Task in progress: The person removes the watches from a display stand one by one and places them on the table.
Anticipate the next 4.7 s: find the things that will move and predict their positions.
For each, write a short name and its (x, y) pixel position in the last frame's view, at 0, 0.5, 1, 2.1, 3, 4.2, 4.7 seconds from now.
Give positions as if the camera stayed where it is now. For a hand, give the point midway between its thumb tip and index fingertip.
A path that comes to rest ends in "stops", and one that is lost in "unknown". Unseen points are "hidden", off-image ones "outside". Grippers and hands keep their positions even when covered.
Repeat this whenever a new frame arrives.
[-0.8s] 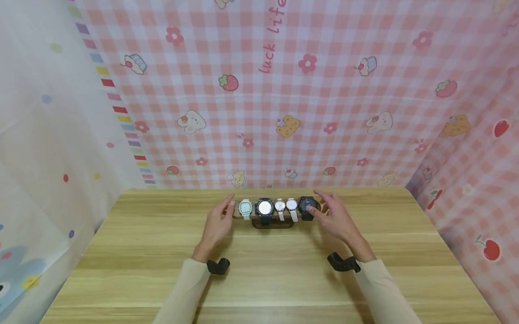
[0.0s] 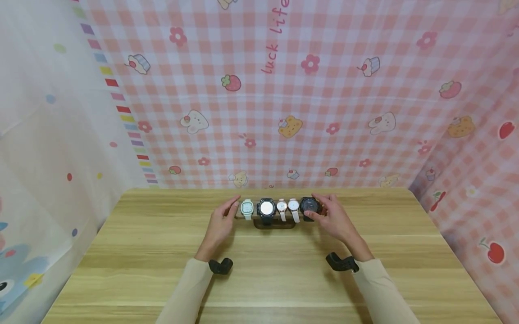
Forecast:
black watch with dark dial: (309, 207) (310, 207) (315, 207) (325, 210) (335, 218) (334, 239) (331, 245)
right hand: (306, 201) (306, 202) (310, 202) (318, 205) (327, 212) (326, 233) (322, 238)

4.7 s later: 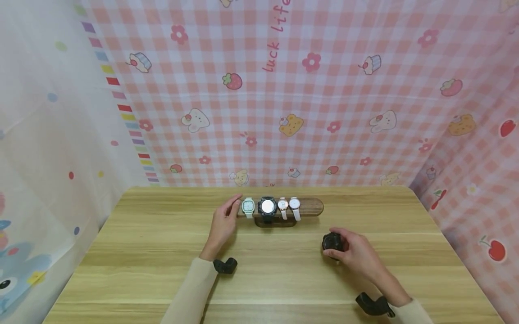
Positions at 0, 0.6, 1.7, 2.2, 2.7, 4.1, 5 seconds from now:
right hand: (323, 237) (316, 242) (314, 241) (319, 227) (318, 208) (291, 195) (286, 199)

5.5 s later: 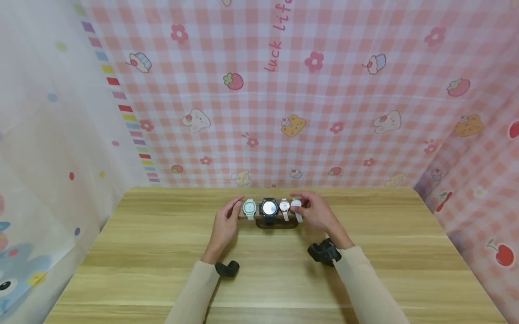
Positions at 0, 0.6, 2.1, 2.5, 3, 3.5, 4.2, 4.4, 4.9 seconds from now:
white-dial watch with pale gray strap: (296, 206) (296, 207) (315, 206) (319, 206) (327, 206) (328, 209) (321, 215) (319, 219) (312, 227)
right hand: (288, 200) (288, 202) (307, 201) (311, 201) (318, 201) (320, 203) (313, 211) (310, 214) (304, 223)

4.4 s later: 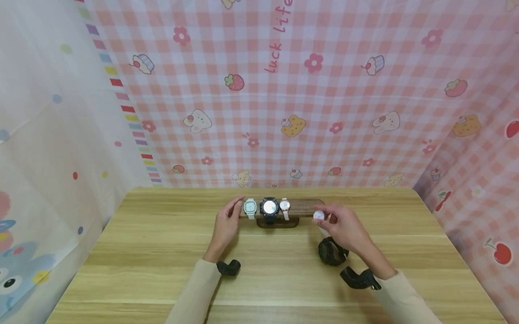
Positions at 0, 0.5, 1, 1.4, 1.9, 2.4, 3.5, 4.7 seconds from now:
white-dial watch with pale gray strap: (319, 218) (312, 226) (306, 237) (303, 241) (302, 245) (298, 250) (294, 255) (298, 257)
right hand: (310, 214) (304, 222) (297, 233) (296, 236) (294, 240) (290, 245) (286, 250) (289, 241)

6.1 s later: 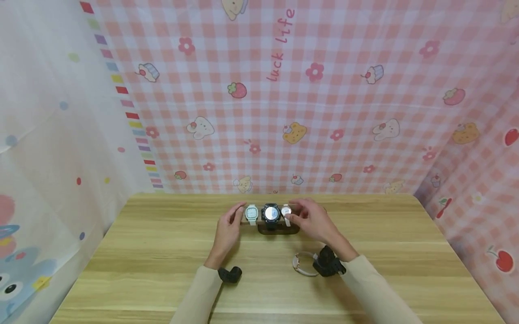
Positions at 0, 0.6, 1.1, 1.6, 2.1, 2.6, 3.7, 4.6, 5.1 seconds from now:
small rose-gold watch with pink strap: (286, 213) (286, 212) (286, 212) (285, 213) (286, 213) (287, 213) (299, 212) (317, 212) (326, 209)
right hand: (285, 208) (283, 204) (282, 205) (280, 206) (280, 207) (281, 206) (292, 206) (309, 205) (318, 202)

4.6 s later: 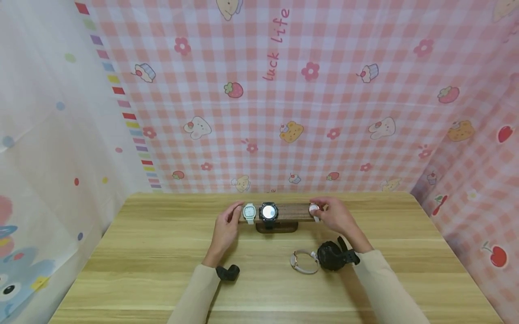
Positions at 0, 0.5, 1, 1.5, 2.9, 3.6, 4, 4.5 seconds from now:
small rose-gold watch with pink strap: (314, 211) (323, 208) (314, 208) (293, 222) (272, 253) (270, 258) (269, 260) (271, 263)
right hand: (307, 204) (315, 200) (307, 202) (286, 217) (267, 246) (265, 252) (264, 256) (265, 244)

